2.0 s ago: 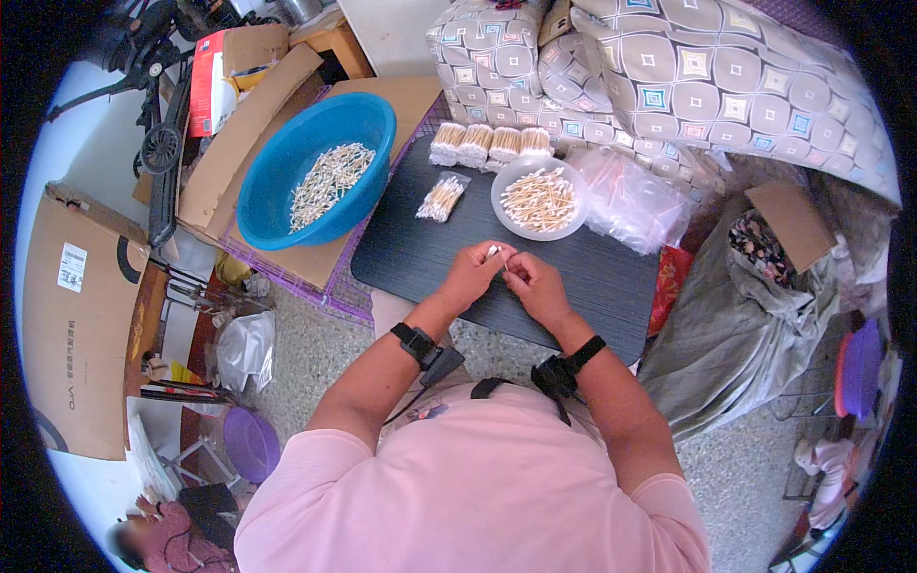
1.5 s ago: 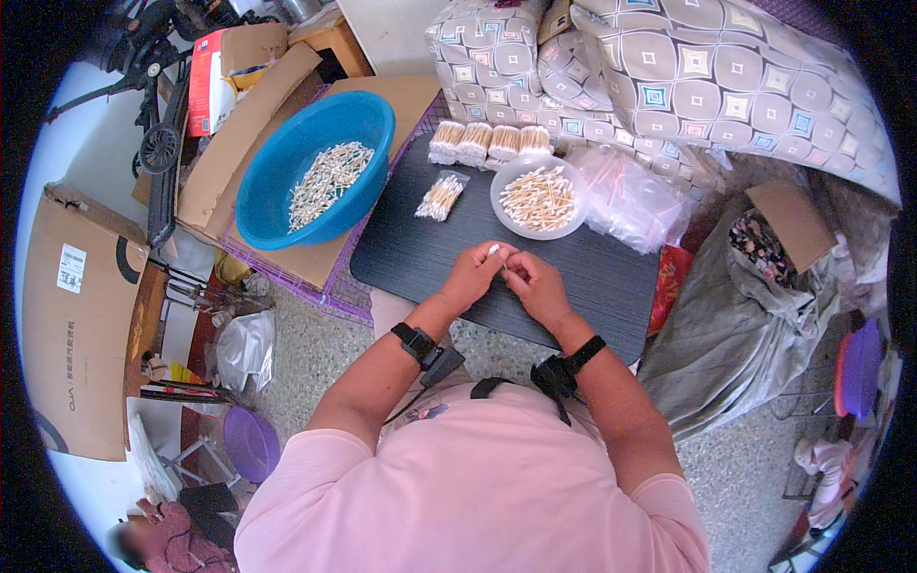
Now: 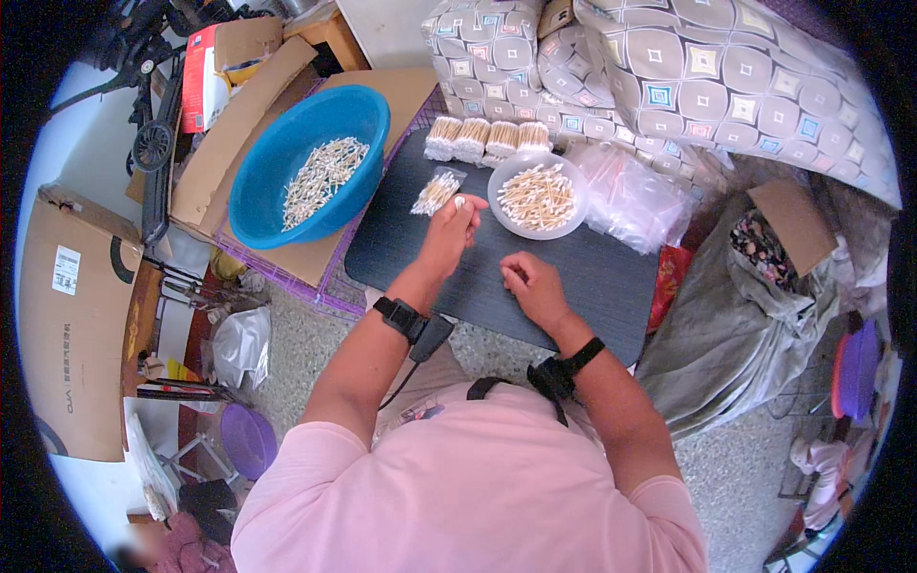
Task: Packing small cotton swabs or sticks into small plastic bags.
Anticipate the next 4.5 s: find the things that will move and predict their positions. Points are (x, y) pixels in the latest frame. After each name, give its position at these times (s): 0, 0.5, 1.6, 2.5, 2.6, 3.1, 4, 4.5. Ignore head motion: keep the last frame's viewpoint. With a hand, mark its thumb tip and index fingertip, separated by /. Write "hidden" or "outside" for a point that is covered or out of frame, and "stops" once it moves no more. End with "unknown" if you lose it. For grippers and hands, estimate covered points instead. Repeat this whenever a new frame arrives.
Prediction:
small bunch of cotton swabs: (458, 205) hidden (478, 241) (475, 242) (476, 242) (510, 266) (487, 242) (495, 232)
wooden cotton swab: hidden hidden (502, 240) (507, 250) (507, 250) (522, 255) (504, 252) (508, 250)
left hand: (469, 201)/(485, 208) (521, 189)/(514, 183) (503, 244)/(504, 246) (493, 240)/(497, 244) (492, 241)/(496, 244) (516, 272)/(507, 268) (501, 244)/(510, 242) (504, 235)/(514, 241)
right hand: (504, 273)/(505, 268) (502, 276)/(503, 269) (503, 267)/(505, 258) (515, 259)/(517, 256) (517, 258)/(519, 255) (518, 257)/(519, 259) (511, 264)/(512, 257) (513, 264)/(515, 260)

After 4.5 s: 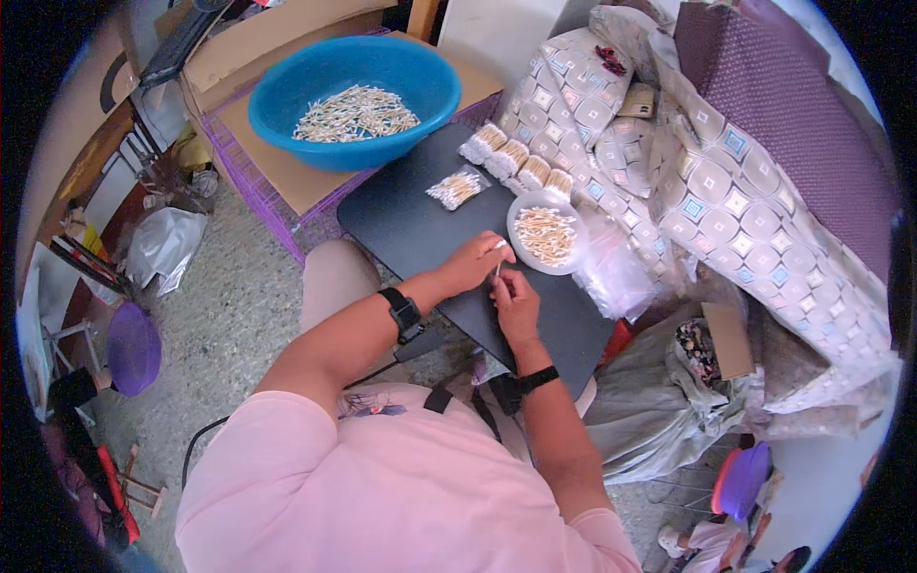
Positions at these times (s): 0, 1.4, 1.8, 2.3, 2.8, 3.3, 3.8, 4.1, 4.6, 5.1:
small bunch of cotton swabs: (497, 246) (497, 262) (498, 261) (493, 245) (500, 265) stops
wooden cotton swab: hidden (569, 223) (580, 222) (550, 278) (523, 282) stops
left hand: (506, 252)/(508, 261) (495, 265)/(495, 260) (496, 264)/(495, 261) (500, 250)/(497, 246) (511, 272)/(507, 274) stops
right hand: (496, 281)/(498, 278) (576, 230)/(572, 217) (579, 226)/(581, 220) (557, 286)/(552, 284) (535, 295)/(533, 293) (533, 287)/(532, 284) (528, 290)/(529, 288) stops

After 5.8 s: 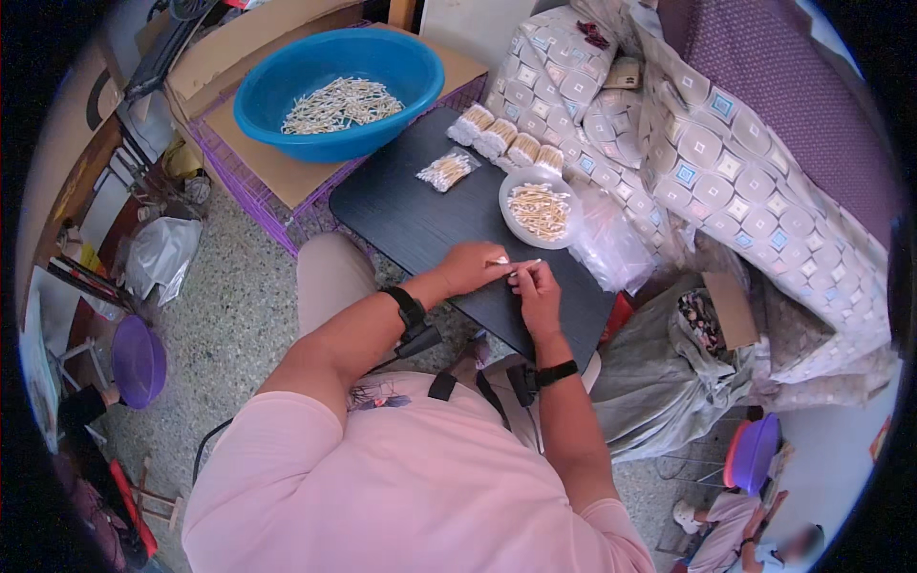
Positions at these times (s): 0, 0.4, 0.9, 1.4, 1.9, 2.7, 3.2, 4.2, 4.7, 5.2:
small bunch of cotton swabs: (500, 261) (492, 248) stops
left hand: (507, 270)/(503, 264) (505, 256)/(502, 254) stops

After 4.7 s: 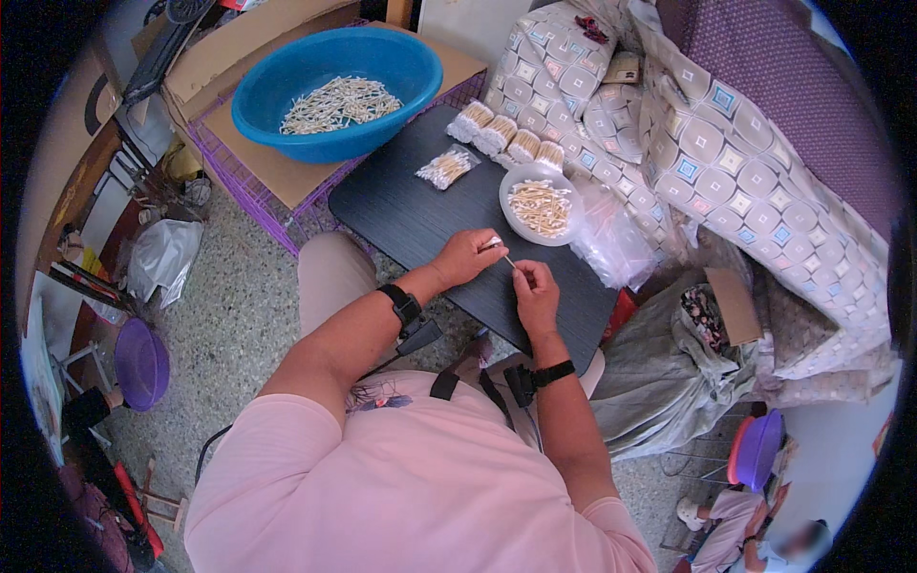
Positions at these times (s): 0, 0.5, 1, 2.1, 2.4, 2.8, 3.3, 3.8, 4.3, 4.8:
wooden cotton swab: (512, 261) (511, 262) (512, 262) (505, 259) (504, 260) (500, 253) stops

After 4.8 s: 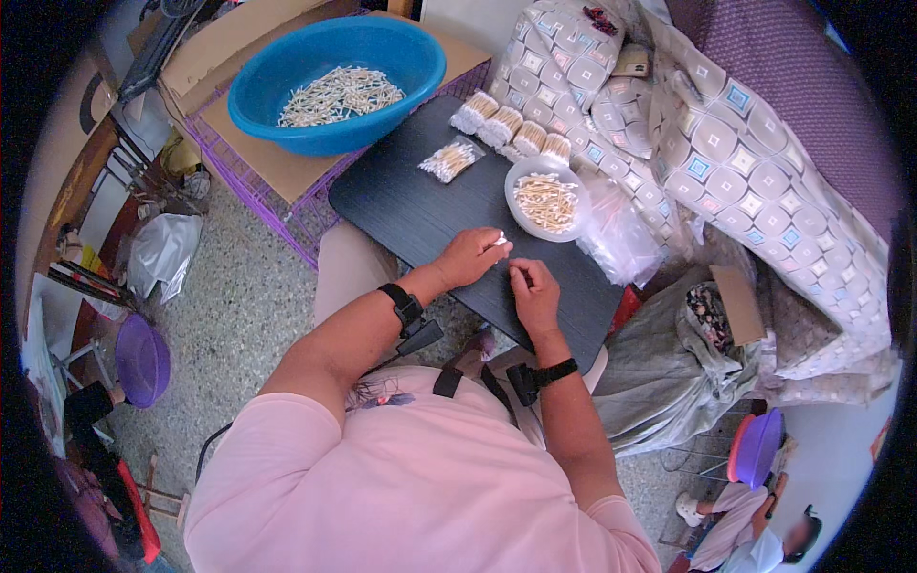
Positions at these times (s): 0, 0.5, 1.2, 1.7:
small bunch of cotton swabs: (499, 242) (495, 239) (485, 229) (492, 231)
left hand: (508, 248)/(495, 252) (506, 244)/(495, 251) (497, 229)/(498, 243) (501, 234)/(501, 242)
right hand: (513, 271)/(515, 266) (514, 271)/(515, 266) (514, 271)/(514, 265) (551, 243)/(550, 236)

